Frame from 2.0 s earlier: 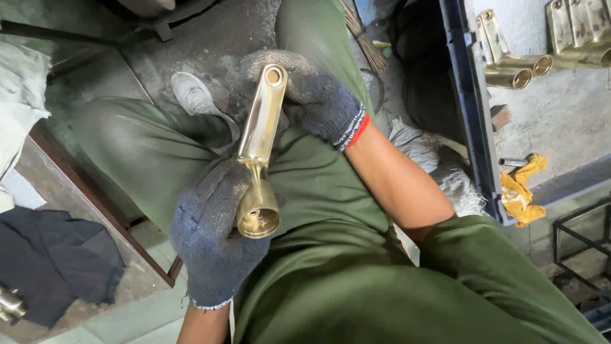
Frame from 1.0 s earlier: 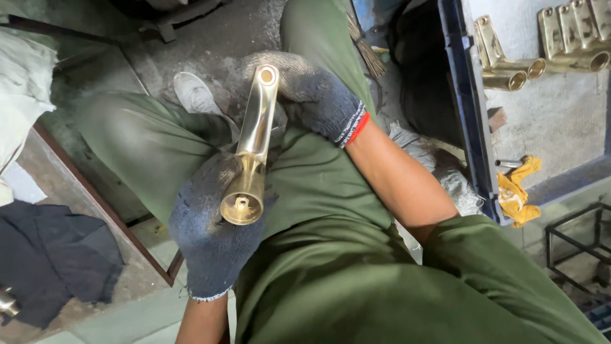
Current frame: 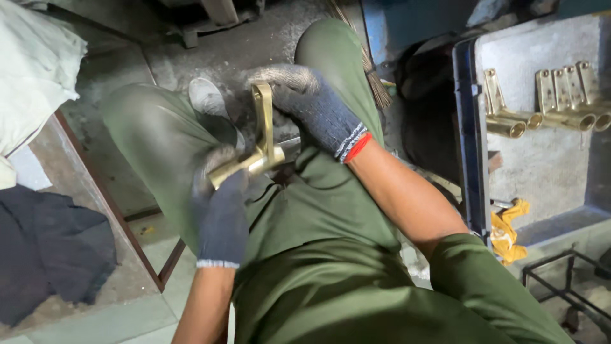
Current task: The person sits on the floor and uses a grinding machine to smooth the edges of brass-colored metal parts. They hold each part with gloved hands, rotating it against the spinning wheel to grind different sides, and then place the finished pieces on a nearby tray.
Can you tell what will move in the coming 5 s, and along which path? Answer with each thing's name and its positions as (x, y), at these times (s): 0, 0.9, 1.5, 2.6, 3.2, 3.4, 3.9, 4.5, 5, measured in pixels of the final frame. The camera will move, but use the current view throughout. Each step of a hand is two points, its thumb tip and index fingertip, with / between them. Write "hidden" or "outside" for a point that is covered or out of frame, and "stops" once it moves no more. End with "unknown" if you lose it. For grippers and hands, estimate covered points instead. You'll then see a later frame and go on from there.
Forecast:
brass tube fitting with flat arm: (260, 151) (250, 93) (240, 71) (246, 76) (242, 64) (233, 61) (221, 111) (217, 53) (214, 57)
left hand: (240, 172)/(232, 151) (214, 87)/(223, 95) (198, 45)/(204, 58) (215, 87)/(220, 84) (196, 48)/(198, 51) (189, 43)/(198, 47) (200, 137)/(198, 123) (192, 55)/(197, 52) (184, 50)/(208, 70)
right hand: (267, 90)/(252, 85) (254, 50)/(250, 58) (269, 78)/(254, 55) (269, 74)/(260, 63) (262, 71)/(255, 42) (256, 61)/(257, 46) (262, 122)/(247, 121) (235, 58)/(232, 64) (234, 59)/(240, 79)

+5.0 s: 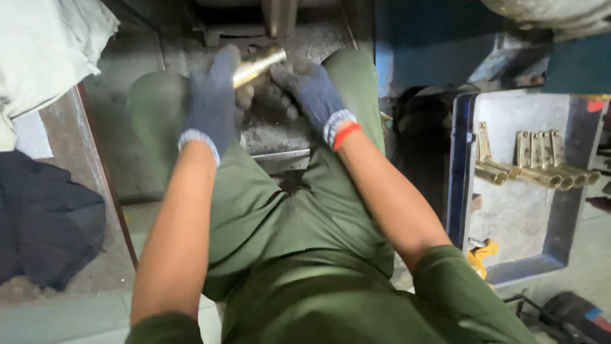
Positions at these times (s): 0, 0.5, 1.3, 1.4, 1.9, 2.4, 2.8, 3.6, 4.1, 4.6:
brass tube fitting with flat arm: (256, 66) (325, 147) (289, 63) (287, 57) (315, 154) (312, 174) (293, 103) (282, 61) (310, 209) (303, 146)
left hand: (233, 54)/(247, 76) (272, 162)/(278, 149) (275, 67)/(281, 80) (270, 62)/(276, 79) (269, 135)/(277, 119) (293, 113)/(313, 110) (271, 50)/(286, 55) (285, 88)/(274, 61) (280, 150)/(294, 133) (286, 90)/(299, 92)
right hand: (273, 71)/(273, 90) (309, 187)/(314, 151) (308, 83)/(297, 57) (304, 80)/(294, 56) (327, 173)/(319, 141) (328, 189)/(320, 159) (317, 130)/(303, 97) (301, 76)/(296, 47) (340, 230)/(328, 199) (324, 167)/(320, 134)

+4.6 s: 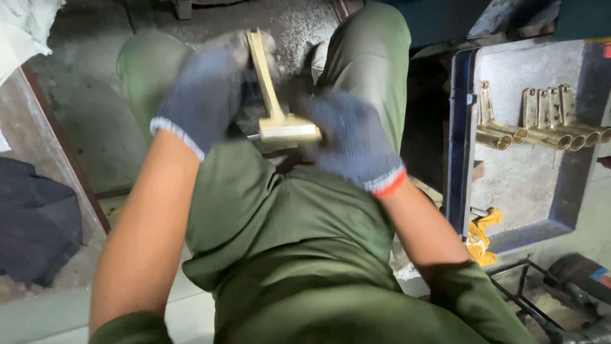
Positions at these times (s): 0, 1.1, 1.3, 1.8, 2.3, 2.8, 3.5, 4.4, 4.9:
brass tube fitting with flat arm: (279, 117) (275, 108) (258, 60) (247, 33) (277, 117) (252, 39) (263, 50) (258, 50) (248, 43)
left hand: (252, 51)/(269, 53) (223, 43)/(240, 54) (223, 2)/(249, 21) (237, 13)/(240, 16) (236, 89)/(232, 85) (204, 2)/(238, 9) outside/(254, 6) (211, 6)/(244, 41) outside
right hand: (306, 139)/(296, 101) (285, 140)/(286, 106) (272, 101)/(269, 70) (254, 66)/(252, 44) (278, 164)/(276, 139) (245, 77)/(244, 61) (266, 106)/(247, 101) (253, 101)/(248, 88) (243, 77)/(244, 70)

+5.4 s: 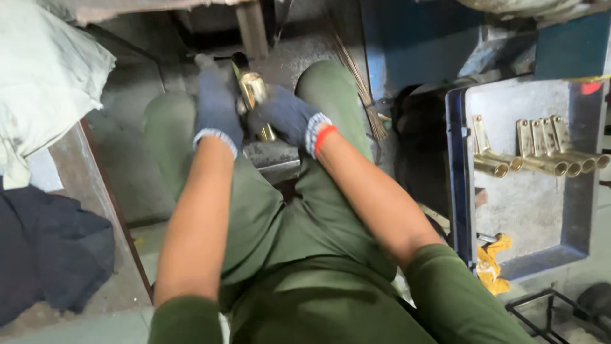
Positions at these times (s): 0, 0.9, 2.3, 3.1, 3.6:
brass tube fitting with flat arm: (253, 94) (315, 190) (281, 127) (266, 88) (260, 119)
left hand: (206, 59)/(247, 65) (257, 223)/(250, 188) (239, 92)/(264, 99) (228, 57)/(259, 56) (182, 112)/(219, 95)
right hand: (257, 128)/(247, 116) (316, 227)/(313, 193) (275, 173)/(276, 162) (257, 117)/(256, 98) (270, 153)/(264, 124)

